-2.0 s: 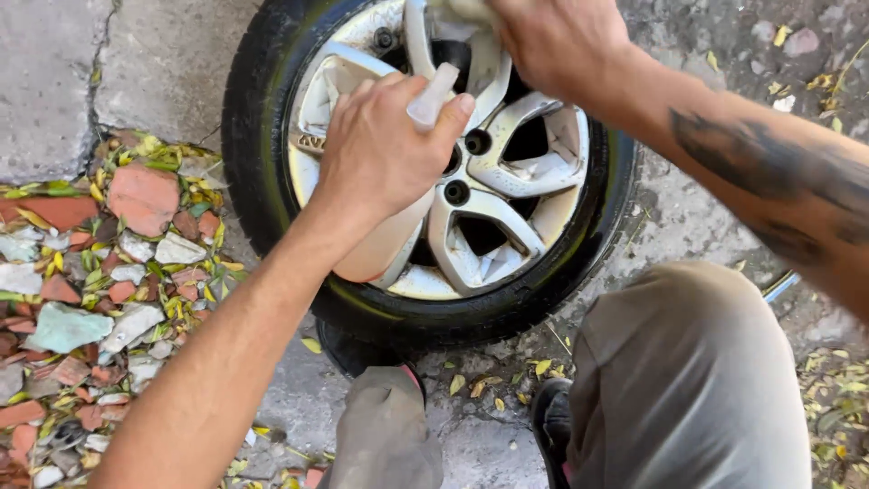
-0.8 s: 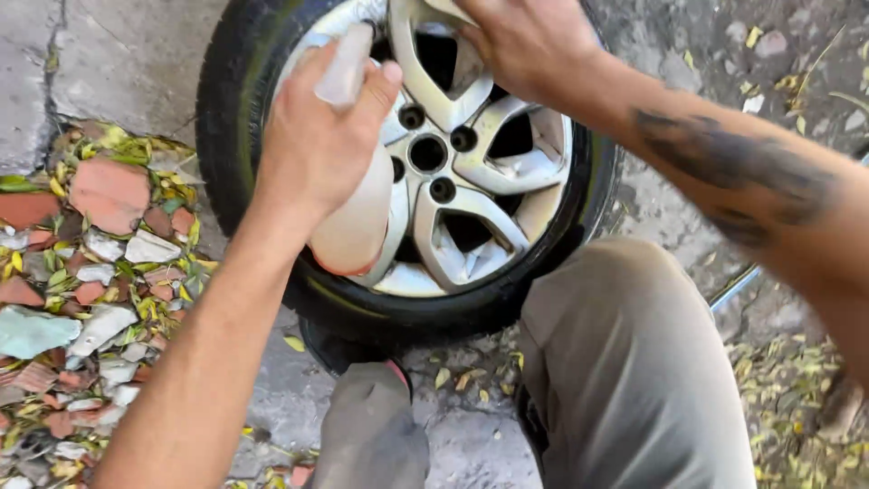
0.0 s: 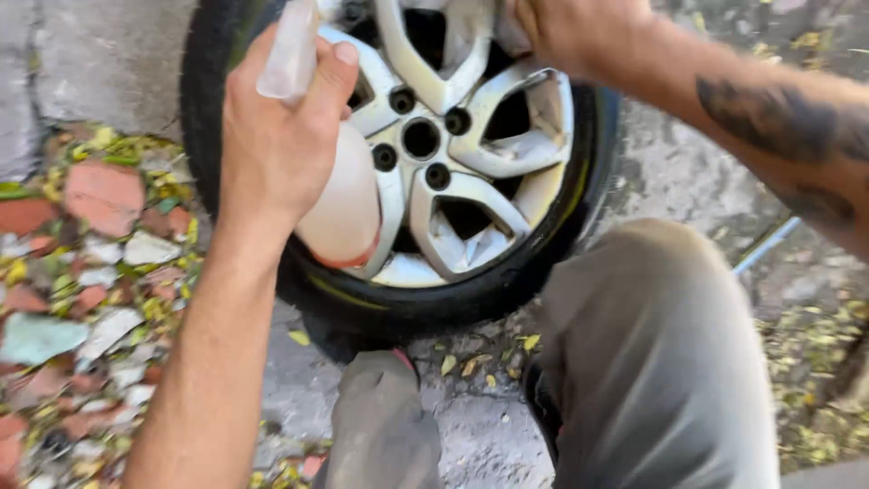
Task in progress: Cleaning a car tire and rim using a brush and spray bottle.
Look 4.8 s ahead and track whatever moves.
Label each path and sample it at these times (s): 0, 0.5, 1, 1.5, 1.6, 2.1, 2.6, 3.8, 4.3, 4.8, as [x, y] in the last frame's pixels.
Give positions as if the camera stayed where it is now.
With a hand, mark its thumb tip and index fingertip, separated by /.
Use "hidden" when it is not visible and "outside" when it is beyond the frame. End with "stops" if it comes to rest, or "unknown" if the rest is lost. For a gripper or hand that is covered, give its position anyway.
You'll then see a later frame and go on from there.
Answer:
translucent spray bottle with orange base: [326, 170] [309, 181] [321, 171] [339, 177] [339, 176] [319, 187] [316, 163] [329, 170] [317, 168] [312, 168]
white scrub brush: [501, 12] [535, 27] [519, 31] [561, 24] [594, 38] [560, 69] [570, 124] [534, 139] [551, 42] [550, 75]
left hand: [339, 57]/[333, 67] [323, 64]/[316, 77] [335, 74]/[322, 82] [359, 82]/[346, 89] [352, 82]/[337, 90] [334, 89]/[324, 97] [325, 65]/[319, 80] [352, 97]/[335, 93] [328, 102]/[310, 103] [320, 93]/[301, 90]

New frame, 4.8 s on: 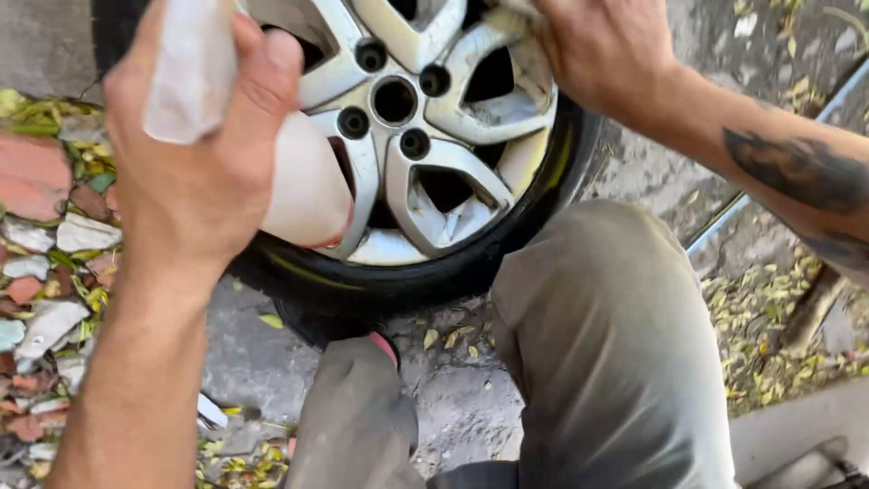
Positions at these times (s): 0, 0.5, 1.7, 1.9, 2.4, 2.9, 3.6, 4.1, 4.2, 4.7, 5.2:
car wheel with black tire and silver rim: [375, 102] [375, 102] [375, 102] [375, 102] [375, 102] [375, 102] [375, 102] [375, 102] [375, 102] [375, 102] [401, 97]
translucent spray bottle with orange base: [274, 149] [253, 146] [276, 158] [264, 150] [23, 189] outside [59, 257] [110, 247] [113, 250] [114, 270] [114, 270]
white scrub brush: [532, 40] [532, 79] [549, 3] [364, 28] [338, 144] [346, 215] [448, 216] [134, 138] [118, 150] [112, 173] [140, 184]
left hand: [278, 58]/[254, 54] [231, 22]/[219, 30] [275, 52]/[257, 52] [252, 32]/[222, 16] outside outside outside [56, 250]/[7, 245] [49, 257]/[2, 253] [114, 277]/[33, 292] [223, 254]/[242, 226]

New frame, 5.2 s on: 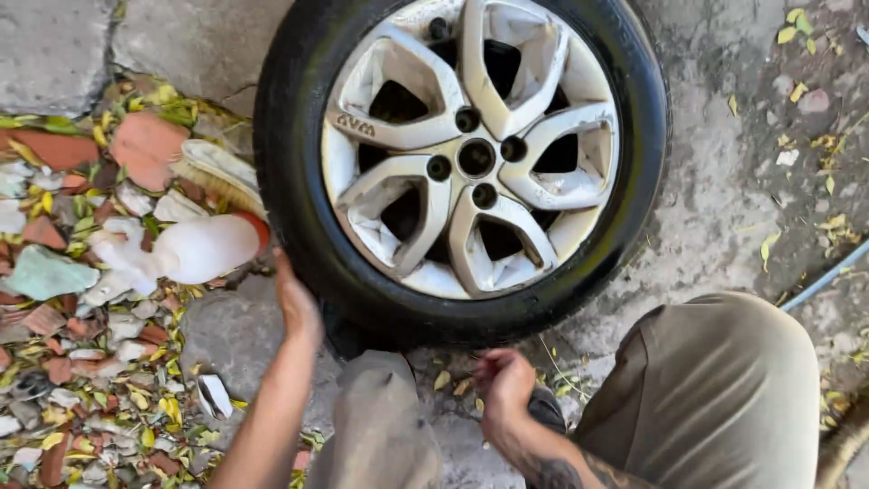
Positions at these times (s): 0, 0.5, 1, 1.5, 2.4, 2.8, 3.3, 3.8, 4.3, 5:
car wheel with black tire and silver rim: [464, 155] [479, 149] [577, 80] outside [561, 34] [500, 104] [508, 120] stops
translucent spray bottle with orange base: [187, 251] [187, 251] [187, 251] [187, 251] [187, 251] [187, 251] [187, 251] [187, 251] [389, 337] [446, 333]
left hand: [278, 251]/[298, 231] [268, 257]/[296, 232] outside outside outside [301, 132]/[346, 124] [329, 239]/[312, 210] [333, 298]/[334, 290] [268, 303]/[262, 275] [244, 176]/[213, 185]
right hand: [501, 351]/[488, 355] [452, 402]/[433, 363] [732, 304]/[784, 137] [805, 225]/outside [778, 258]/outside [795, 332]/outside [722, 274]/[784, 168] [131, 315]/[65, 220] [330, 393]/[319, 355] [399, 330]/[436, 343]

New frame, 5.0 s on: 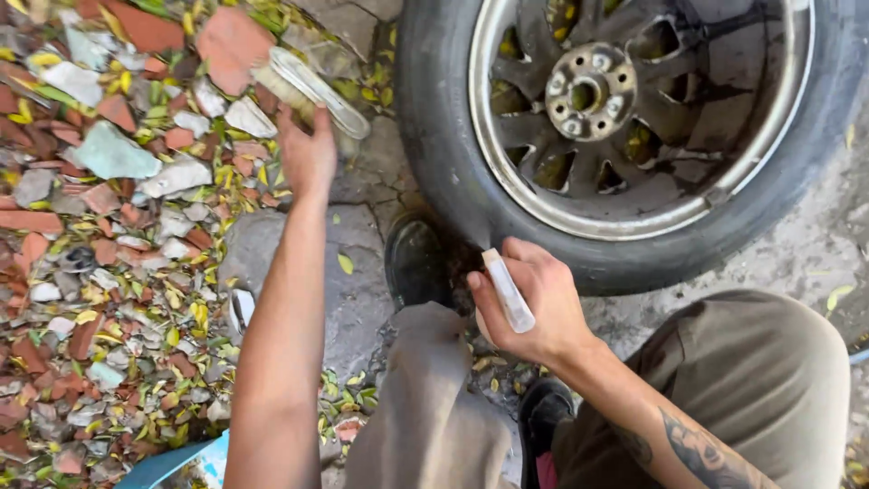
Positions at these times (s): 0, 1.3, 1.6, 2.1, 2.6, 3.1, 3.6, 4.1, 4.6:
translucent spray bottle with orange base: [500, 299] [682, 97] [738, 86] [852, 169] outside [834, 270] [780, 310] [756, 348] [732, 363]
white scrub brush: [312, 95] [307, 97] [312, 102] [311, 110] [314, 112] outside [694, 85] [715, 186] [729, 258]
left hand: [323, 103]/[289, 106] [348, 142]/[315, 94] [350, 147]/[319, 99] [341, 157]/[312, 103] [339, 146]/[310, 101] [601, 4]/outside [795, 57]/[792, 55] unknown
right hand: [469, 278]/[501, 301] outside outside outside outside outside [845, 280]/[840, 293] [817, 328]/[820, 347] [769, 357]/[791, 382]

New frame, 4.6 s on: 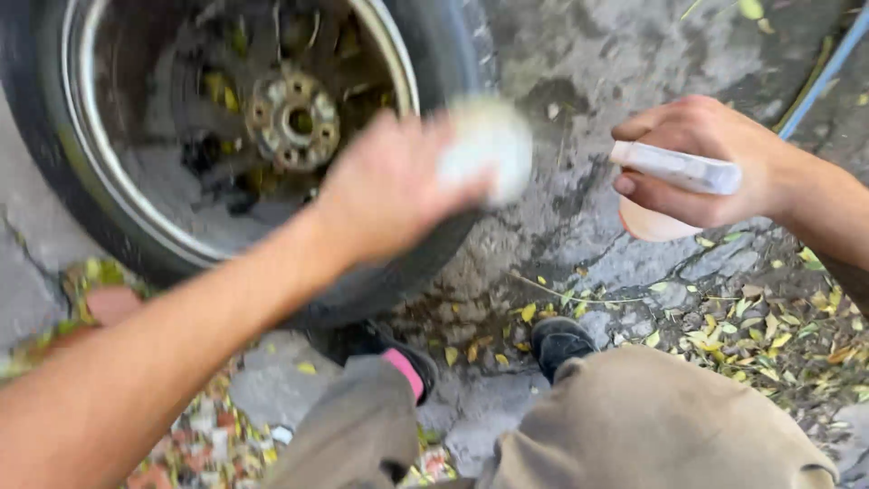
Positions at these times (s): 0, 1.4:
translucent spray bottle with orange base: [665, 187] [490, 294]
white scrub brush: [475, 152] [361, 313]
left hand: [444, 174]/[475, 154] [348, 328]/[353, 322]
right hand: [624, 195]/[672, 200] [463, 315]/[498, 308]

